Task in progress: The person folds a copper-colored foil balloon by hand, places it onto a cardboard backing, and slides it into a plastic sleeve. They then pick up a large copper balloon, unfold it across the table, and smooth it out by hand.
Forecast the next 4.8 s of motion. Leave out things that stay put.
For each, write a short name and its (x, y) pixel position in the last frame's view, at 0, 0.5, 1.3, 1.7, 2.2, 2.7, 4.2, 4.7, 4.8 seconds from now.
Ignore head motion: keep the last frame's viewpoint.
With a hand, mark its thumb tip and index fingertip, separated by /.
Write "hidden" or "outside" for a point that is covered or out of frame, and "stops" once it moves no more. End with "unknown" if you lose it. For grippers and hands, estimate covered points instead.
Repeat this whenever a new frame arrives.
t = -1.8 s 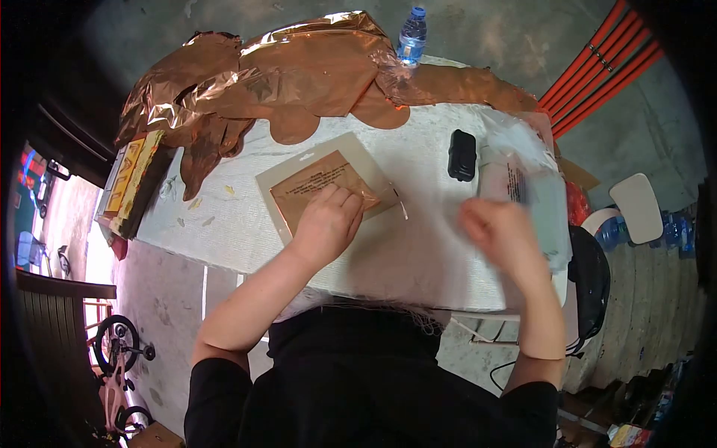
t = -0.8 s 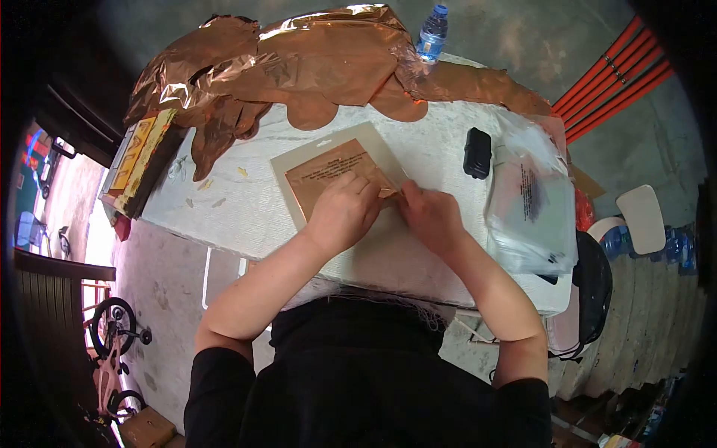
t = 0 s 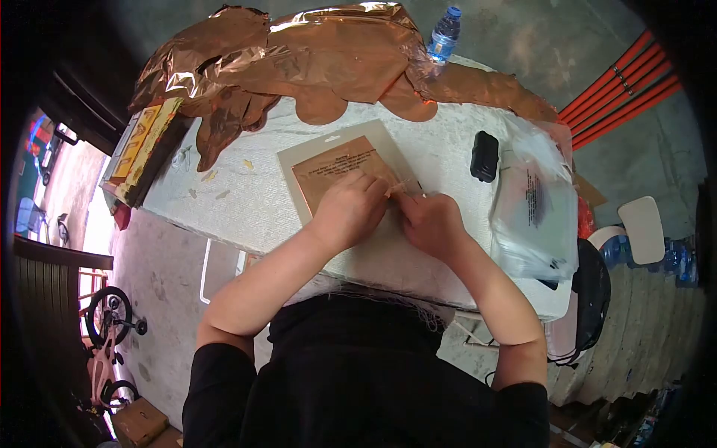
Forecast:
packaged copper balloon on cardboard in plastic sleeve: (345, 176) (347, 173) (349, 178) (348, 178) (348, 179) (351, 181) (337, 198) (335, 201) (333, 205)
left hand: (382, 201)/(382, 192) (375, 211)/(380, 194) (332, 212)/(347, 189) (332, 216)/(346, 191) (335, 216)/(345, 195) (331, 222)/(346, 197) (312, 243)/(306, 242) (290, 249)/(279, 236) (296, 257)/(288, 241)
right hand: (402, 213)/(401, 203) (403, 221)/(400, 195) (384, 227)/(385, 220) (354, 247)/(355, 238) (367, 252)/(362, 242) (559, 209)/(556, 213) (403, 214)/(409, 216) (406, 207)/(409, 199) (407, 205)/(409, 197)

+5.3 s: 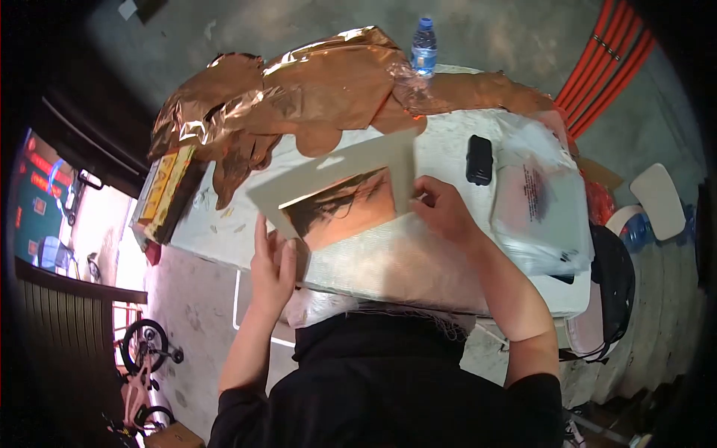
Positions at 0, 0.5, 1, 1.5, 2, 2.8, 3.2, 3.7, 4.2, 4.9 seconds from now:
packaged copper balloon on cardboard in plastic sleeve: (338, 197) (343, 195) (340, 183) (220, 263) (272, 319) (280, 302) stops
copper foil letter A balloon: (218, 114) (218, 114) (218, 114) (218, 114) (218, 114) (212, 126) (217, 119) (208, 118) (223, 95) (307, 63)
left hand: (291, 241)/(280, 221) (296, 227)/(299, 223) (284, 239)/(293, 218) (197, 284)/(200, 278) (261, 327)/(262, 328) (230, 191)/(228, 188) (229, 179)/(224, 180) (210, 146)/(204, 140) (179, 120)/(178, 118) (241, 136)/(240, 125)
right hand: (409, 205)/(409, 200) (409, 214)/(405, 209) (396, 229)/(391, 220) (388, 224)/(385, 224) (391, 213)/(385, 215) (315, 174)/(307, 167) (275, 168)/(267, 153) (215, 142)/(216, 131) (266, 27)/(260, 33) outside

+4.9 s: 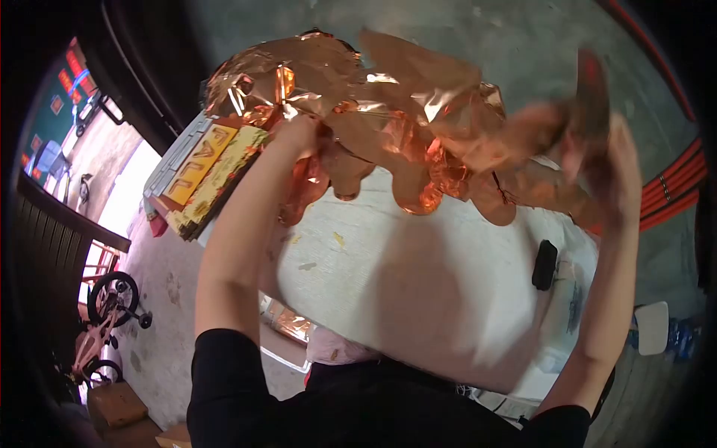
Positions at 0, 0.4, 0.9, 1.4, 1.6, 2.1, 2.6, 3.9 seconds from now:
copper foil letter A balloon: (482, 129) (446, 259) (430, 281) (407, 260) (400, 267) (401, 266) (378, 281) (378, 281)
copper foil letter F balloon: (414, 134) (414, 134) (414, 134) (434, 126) (428, 126) (427, 131) (428, 135) (466, 209)
left hand: (322, 141)/(321, 124) (421, 221)/(431, 198) (411, 296)/(427, 261) (397, 227)/(401, 212) (397, 227)/(402, 213) (399, 227)/(401, 214) (401, 197)/(401, 173) (399, 251)/(420, 225)
right hand: (609, 137)/(592, 129) (511, 347)/(501, 343) (494, 311)/(492, 300) (383, 168)/(389, 154) (384, 163)/(385, 161) (388, 148)/(401, 155) (389, 153)/(392, 156) (474, 287)/(464, 271)

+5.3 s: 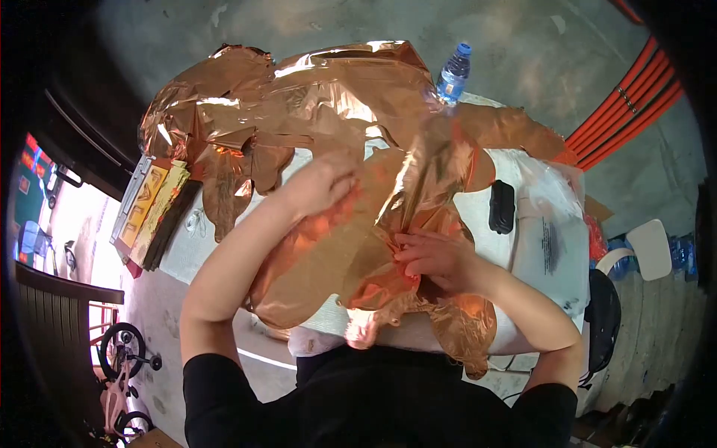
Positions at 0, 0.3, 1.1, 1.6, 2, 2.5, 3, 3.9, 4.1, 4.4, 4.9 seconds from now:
copper foil letter A balloon: (336, 263) (336, 263) (336, 263) (336, 263) (338, 273) (334, 280) stops
copper foil letter F balloon: (398, 218) (402, 231) (397, 245) (397, 245) (398, 239) stops
left hand: (349, 185)/(359, 163) (346, 235)/(357, 203) unknown
right hand: (419, 271)/(408, 270) (431, 290)/(417, 291) (380, 304)/(382, 256) unknown

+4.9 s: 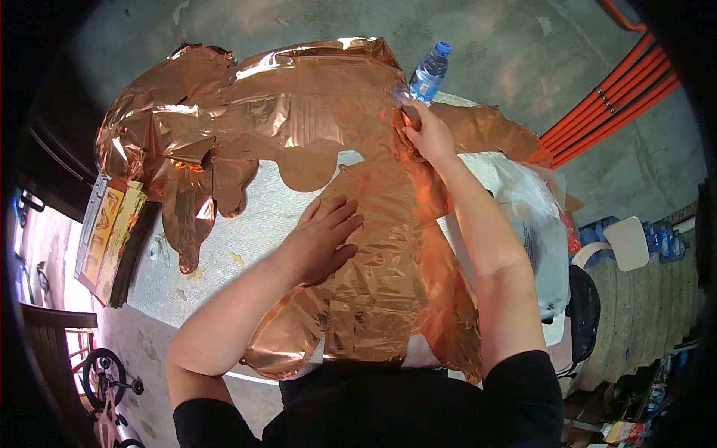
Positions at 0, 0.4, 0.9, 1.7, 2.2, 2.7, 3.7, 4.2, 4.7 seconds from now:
copper foil letter L balloon: (479, 129) (478, 130) (521, 100) (419, 272) (414, 310) (392, 284) (372, 283) stops
left hand: (350, 249)/(358, 219) (349, 250)/(358, 218) (349, 251)/(360, 217) (350, 246)/(358, 216) (352, 244)/(357, 214) (351, 246)/(357, 214) (330, 253)/(340, 228) (322, 304)/(336, 290) (323, 307)/(330, 300)
right hand: (405, 126)/(412, 104) (410, 121)/(416, 124) (545, 75)/(549, 79) (429, 331)/(409, 326) (402, 391)/(405, 397) (383, 287)/(390, 243) (360, 275)/(365, 222) (355, 271)/(363, 217) (348, 266)/(357, 213)

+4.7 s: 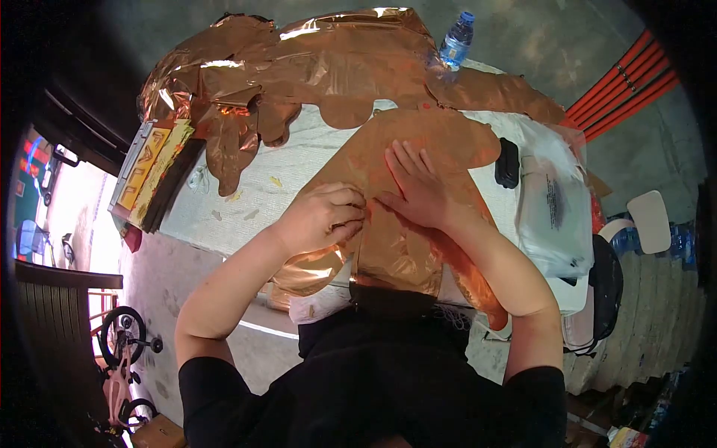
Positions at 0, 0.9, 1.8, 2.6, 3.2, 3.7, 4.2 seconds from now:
left hand: (353, 227)/(360, 219) (362, 145)/(368, 137) (364, 149)/(368, 137) (353, 195)/(358, 183) (351, 243)/(356, 222) stops

